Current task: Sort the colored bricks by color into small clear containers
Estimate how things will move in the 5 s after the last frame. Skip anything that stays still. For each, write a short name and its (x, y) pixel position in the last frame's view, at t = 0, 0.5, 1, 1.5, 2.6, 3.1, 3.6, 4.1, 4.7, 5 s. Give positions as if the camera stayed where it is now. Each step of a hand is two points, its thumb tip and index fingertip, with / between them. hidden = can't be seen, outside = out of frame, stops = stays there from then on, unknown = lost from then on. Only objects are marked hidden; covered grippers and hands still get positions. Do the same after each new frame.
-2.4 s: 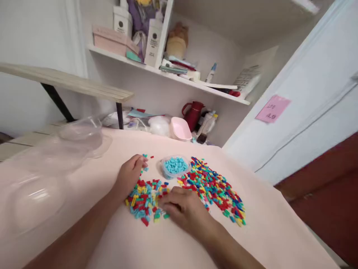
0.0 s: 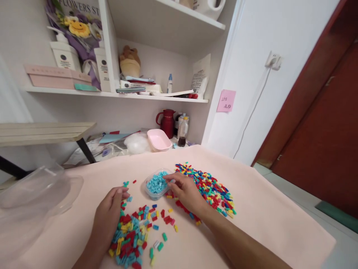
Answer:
right hand: (170, 184)/(163, 181) (157, 221)/(145, 223) (168, 212)/(160, 218) (168, 222)/(157, 226) (169, 193)/(162, 191) (151, 240)/(141, 219) (162, 222)/(151, 218) (157, 226)/(144, 223) (166, 199)/(158, 187) (155, 231)/(141, 223)

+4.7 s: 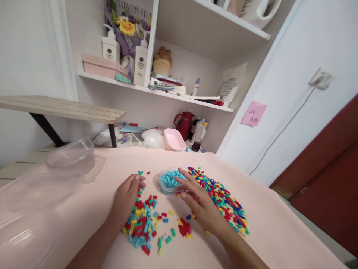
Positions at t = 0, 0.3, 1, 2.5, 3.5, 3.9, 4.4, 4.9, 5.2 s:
light blue brick: hidden hidden hidden hidden (165, 219) (176, 193) hidden hidden hidden
right hand: (183, 195)/(175, 181) (167, 221)/(155, 209) (160, 219)/(150, 205) (177, 206)/(166, 205) (169, 219)/(165, 222) (179, 193)/(177, 196) (179, 194)/(172, 193) (184, 211)/(172, 210) (181, 200)/(175, 197)

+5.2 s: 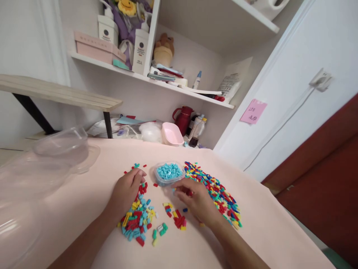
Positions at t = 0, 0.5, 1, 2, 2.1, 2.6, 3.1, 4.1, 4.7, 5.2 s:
light blue brick: hidden hidden hidden hidden hidden hidden (162, 212) (169, 202) stops
left hand: (142, 172)/(146, 178) (141, 173)/(146, 178) (142, 174)/(146, 179) (142, 172)/(146, 178) (140, 171)/(145, 176) (143, 172)/(146, 177) (143, 172)/(146, 177) (132, 162)/(138, 163) (118, 180)/(121, 167) (120, 189)/(123, 180)
right hand: (177, 193)/(171, 190) (171, 193)/(162, 191) (161, 208)/(151, 205) (174, 189)/(166, 186) (163, 213)/(151, 207) (172, 206)/(160, 207) (166, 211)/(159, 211) (171, 200)/(169, 204) (172, 202)/(169, 204) (174, 200)/(170, 203)

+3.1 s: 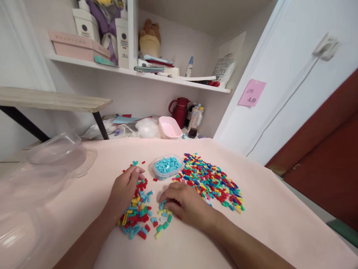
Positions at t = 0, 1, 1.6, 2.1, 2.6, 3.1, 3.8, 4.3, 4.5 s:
light blue brick: (162, 206) (168, 196) (168, 198) (170, 197) (175, 189) hidden hidden hidden hidden
light blue brick: hidden hidden hidden hidden hidden hidden (154, 209) (164, 197) (171, 170)
left hand: (139, 169)/(143, 174) (124, 161)/(132, 162) (111, 180)/(114, 168) (113, 190)/(117, 180) (141, 186)/(137, 174) (110, 175)/(120, 174) (119, 175)/(126, 180) stops
right hand: (166, 204)/(158, 205) (169, 194)/(167, 198) (171, 195)/(168, 198) (172, 194)/(169, 197) (176, 186)/(176, 188) (173, 158)/(170, 158) (165, 208)/(152, 211) (165, 200)/(164, 200) (171, 174)/(171, 173)

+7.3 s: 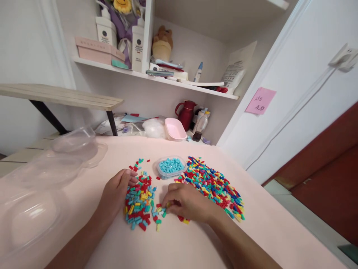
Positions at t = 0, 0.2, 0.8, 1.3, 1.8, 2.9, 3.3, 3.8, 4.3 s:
light blue brick: hidden hidden hidden hidden hidden (162, 207) (176, 165) hidden hidden
left hand: (133, 170)/(136, 176) (133, 171)/(136, 177) (133, 173)/(137, 176) (133, 171)/(138, 176) (134, 173)/(138, 177) (127, 172)/(133, 175) (127, 172)/(132, 175) (123, 172)/(128, 175) (121, 171)/(127, 174)
right hand: (169, 211)/(162, 212) (167, 205)/(161, 210) (183, 165)/(179, 163) (158, 204)/(156, 202) (174, 207)/(163, 208) (166, 207)/(162, 210) (178, 168)/(175, 165) (159, 207)/(152, 210) (155, 209)/(145, 205)

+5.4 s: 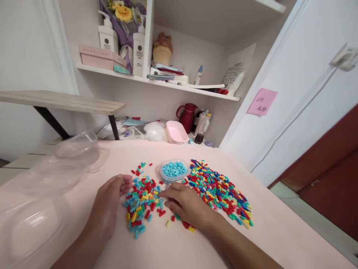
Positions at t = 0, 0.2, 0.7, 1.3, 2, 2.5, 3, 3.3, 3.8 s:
light blue brick: hidden (163, 205) (164, 203) (178, 173) hidden hidden hidden hidden hidden
right hand: (169, 204)/(159, 199) (170, 204)/(162, 203) (170, 203)/(162, 204) (180, 175)/(175, 173) (166, 209)/(161, 214) (181, 175)/(176, 174) (164, 208)/(151, 202) (172, 194)/(161, 193) (171, 198)/(162, 197)

